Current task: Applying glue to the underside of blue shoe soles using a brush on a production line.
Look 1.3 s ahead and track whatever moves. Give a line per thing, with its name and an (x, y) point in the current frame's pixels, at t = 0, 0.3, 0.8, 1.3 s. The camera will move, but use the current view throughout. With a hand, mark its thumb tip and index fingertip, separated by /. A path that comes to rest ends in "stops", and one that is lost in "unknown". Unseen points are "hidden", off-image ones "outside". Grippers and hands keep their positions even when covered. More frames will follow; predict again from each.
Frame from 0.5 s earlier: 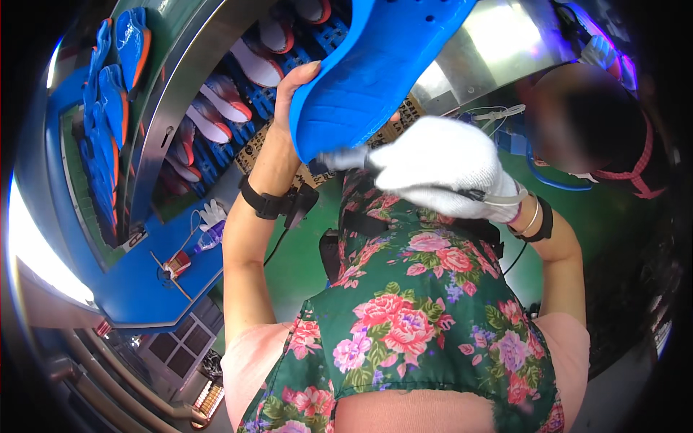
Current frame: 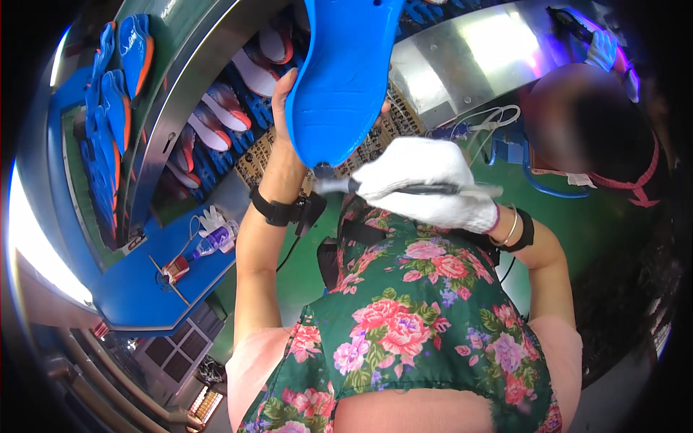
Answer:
blue shoe sole: (344, 65) (348, 67) (343, 75) (268, 59)
glue brush: (374, 187) (393, 147) (389, 123) (403, 165)
left hand: (277, 64)/(369, 57) (287, 72)/(372, 67) (289, 90)/(367, 79) (208, 95)/(296, 36)
right hand: (379, 194)/(375, 187) (394, 156)/(388, 144) (383, 145)/(369, 137) (408, 177)/(400, 164)

